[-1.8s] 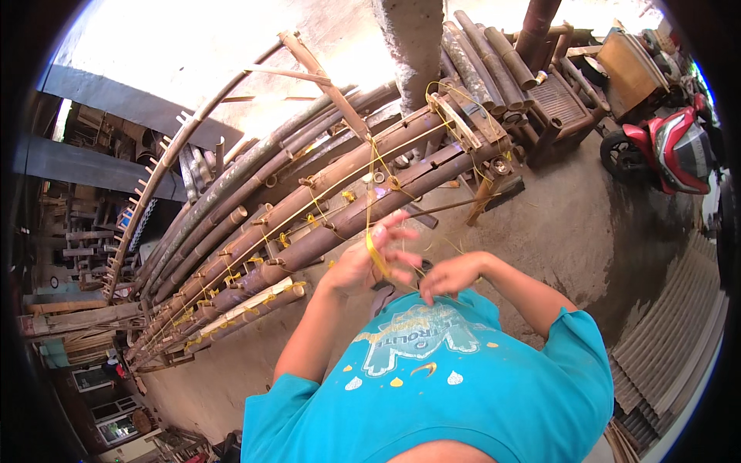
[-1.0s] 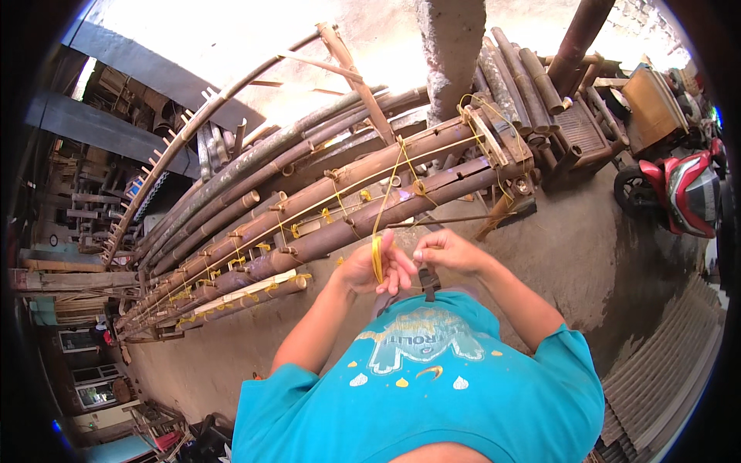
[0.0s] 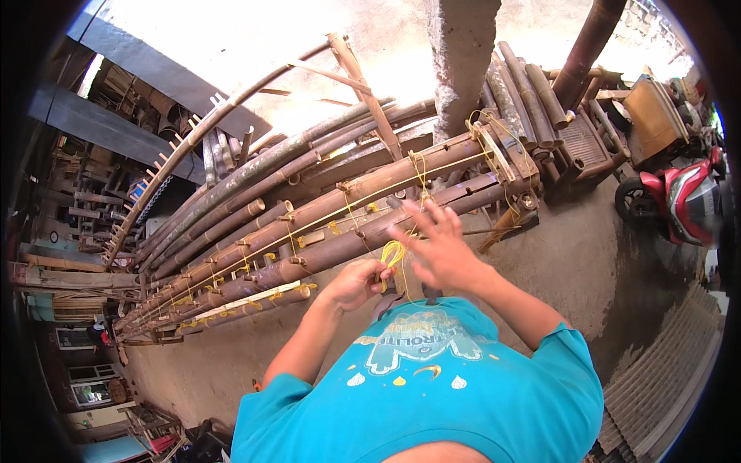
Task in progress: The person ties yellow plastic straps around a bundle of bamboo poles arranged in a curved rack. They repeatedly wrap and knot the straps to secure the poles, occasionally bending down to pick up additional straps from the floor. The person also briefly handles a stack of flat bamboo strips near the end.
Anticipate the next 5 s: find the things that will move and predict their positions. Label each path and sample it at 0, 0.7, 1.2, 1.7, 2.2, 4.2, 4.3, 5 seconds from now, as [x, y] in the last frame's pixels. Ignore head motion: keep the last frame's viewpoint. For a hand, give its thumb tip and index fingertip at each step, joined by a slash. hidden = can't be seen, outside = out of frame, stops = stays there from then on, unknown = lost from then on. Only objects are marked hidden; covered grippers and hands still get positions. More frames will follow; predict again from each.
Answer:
yellow plastic strap: [391, 256] [367, 225] [364, 221] [364, 221] [365, 225] [422, 184] [423, 177] [447, 112]
left hand: [382, 264]/[390, 271] [367, 224]/[376, 223] [364, 217]/[371, 220] [362, 218]/[370, 220] [363, 222]/[371, 223] [418, 216]/[413, 233] [406, 192]/[403, 210] [400, 154]/[375, 131]
right hand: [411, 253]/[410, 239] [423, 220]/[426, 215] [440, 205]/[443, 202] [441, 203]/[443, 202] [437, 202]/[441, 197] [438, 188]/[420, 212] [442, 194]/[419, 212] [438, 244]/[445, 231]

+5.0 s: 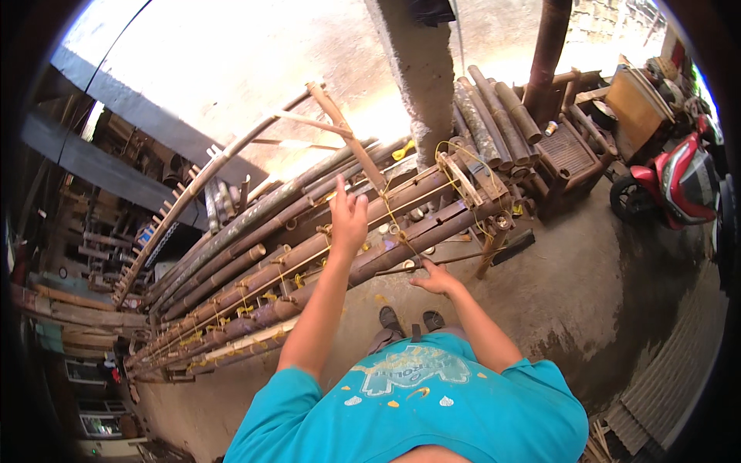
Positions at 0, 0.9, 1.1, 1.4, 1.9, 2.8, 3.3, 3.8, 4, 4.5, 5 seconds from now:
yellow plastic strap: [404, 240] [407, 362] [400, 366] [394, 364] [395, 369] [414, 379] [395, 395] [387, 342] [392, 356] [381, 313] [370, 310]
left hand: [363, 197]/[340, 179] [418, 345]/[434, 334] [419, 372]/[431, 353] [412, 359]/[418, 336] [411, 354]/[433, 332] [423, 360]/[441, 338] [407, 379]/[430, 379] [390, 346]/[398, 350] [386, 336]/[399, 337] [378, 310]/[383, 305] [365, 306]/[372, 302]
right hand: [419, 275]/[425, 262] [443, 392]/[438, 394] [443, 367]/[438, 371] [438, 356]/[436, 366] [446, 350]/[447, 355] [458, 328]/[457, 336] [406, 377]/[402, 370] [399, 324]/[391, 315] [410, 341]/[400, 332] [401, 282]/[398, 280] [408, 231]/[410, 233]

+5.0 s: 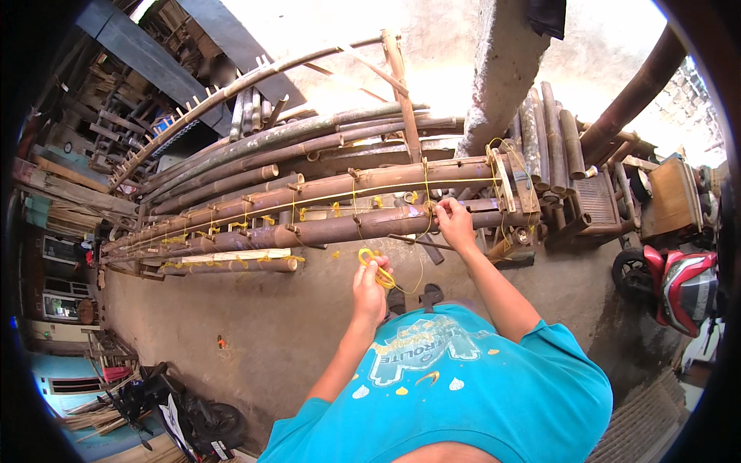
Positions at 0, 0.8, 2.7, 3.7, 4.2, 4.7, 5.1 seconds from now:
yellow plastic strap: [376, 267] [416, 253] [433, 254] [533, 232] stops
yellow plastic strap: [505, 227] [505, 227] [505, 227] [471, 300] [439, 300] [446, 290] [435, 278]
left hand: [372, 262]/[381, 260] [401, 264]/[408, 265] [434, 270]/[432, 259] [476, 323]/[481, 315] [466, 297]/[480, 305] [470, 282]/[482, 281] [456, 280]/[468, 298]
right hand: [438, 206]/[438, 209] [417, 218]/[418, 203] [451, 261]/[466, 240] [486, 330]/[474, 332] [469, 317]/[464, 319] [478, 304]/[470, 310] [477, 303]/[471, 309]

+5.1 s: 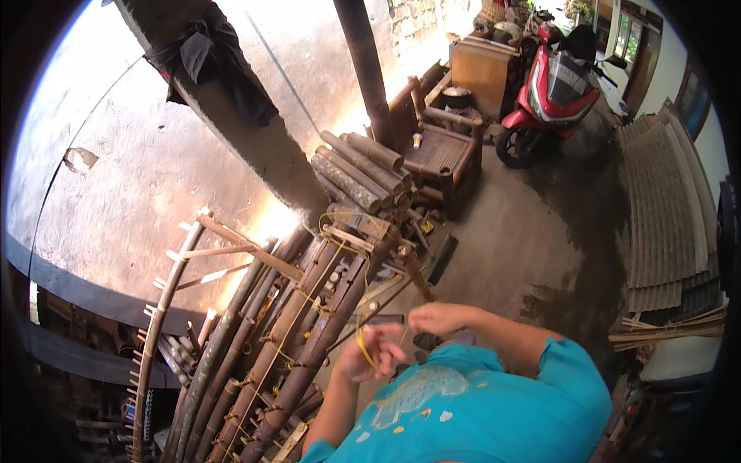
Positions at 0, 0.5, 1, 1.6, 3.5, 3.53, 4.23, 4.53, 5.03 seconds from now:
yellow plastic strap: [365, 347] [373, 339] [354, 337] [359, 341] [324, 339] [324, 337] [332, 304] [389, 314] [385, 282]
left hand: [379, 333]/[406, 331] [373, 325]/[386, 305] [340, 312]/[381, 310] [355, 332]/[377, 337] [327, 336]/[334, 330] [326, 336]/[333, 330] [343, 316]/[354, 311] [374, 318]/[378, 325] [372, 291]/[380, 302]
right hand: [411, 327]/[416, 334] [414, 359]/[417, 364] [397, 361]/[402, 368] [373, 322]/[376, 324] [336, 316]/[339, 316] [337, 315]/[341, 315] [338, 297]/[339, 302] [354, 277]/[353, 303] [390, 260]/[379, 286]

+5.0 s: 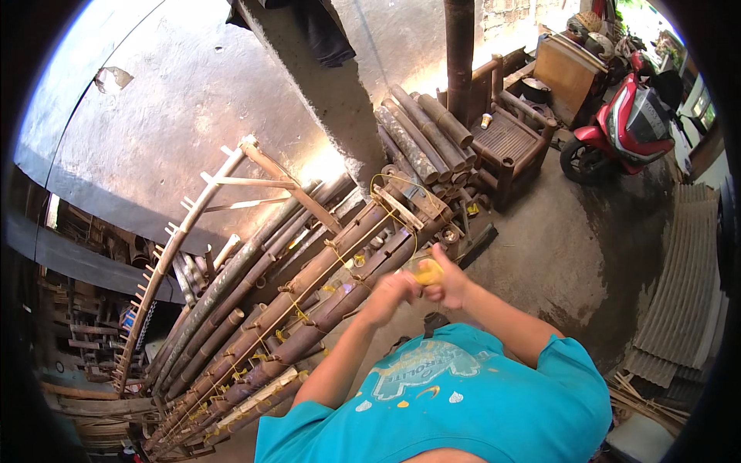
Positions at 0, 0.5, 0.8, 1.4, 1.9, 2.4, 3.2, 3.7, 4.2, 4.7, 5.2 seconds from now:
yellow plastic strap: [427, 273] [411, 282] [417, 288] hidden hidden hidden hidden hidden hidden hidden hidden
left hand: [408, 275]/[413, 288] [423, 289]/[426, 294] [410, 293]/[394, 283] [410, 407]/[407, 408] [440, 453]/[442, 453] [431, 459]/[435, 458] outside outside outside outside [322, 423]/[326, 429]
right hand: [436, 248]/[417, 270] [409, 280]/[405, 279] [391, 277]/[380, 268] outside outside outside outside outside unknown

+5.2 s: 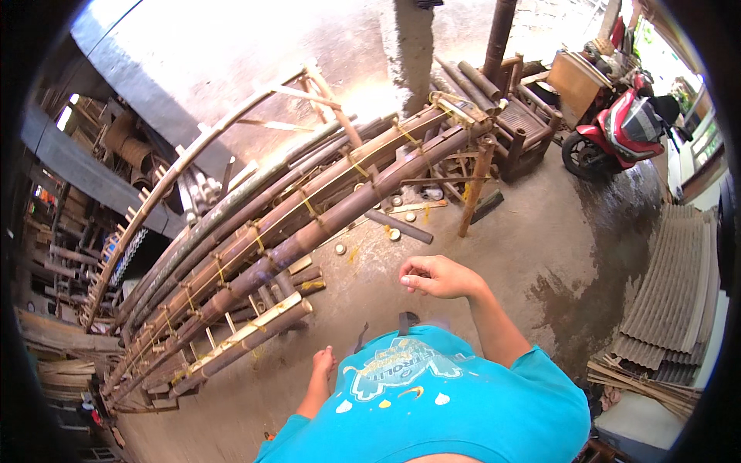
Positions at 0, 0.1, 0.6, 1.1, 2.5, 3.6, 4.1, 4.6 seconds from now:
yellow plastic strap: [437, 100] [437, 100] [437, 100] [447, 94] [477, 161] [479, 139] stops
left hand: [330, 345]/[333, 353] [340, 327]/[341, 335] [351, 291]/[354, 297] [387, 237]/[385, 240] [489, 144]/[485, 154] [477, 120]/[481, 130] [485, 132]/[478, 136] [477, 120]/[496, 146]
right hand: [406, 280]/[405, 280] [430, 257]/[428, 259] [490, 141]/[488, 143] [476, 114]/[483, 115] [500, 144]/[497, 152] [499, 161]/[501, 170] [493, 112]/[498, 121] [477, 126]/[482, 125]

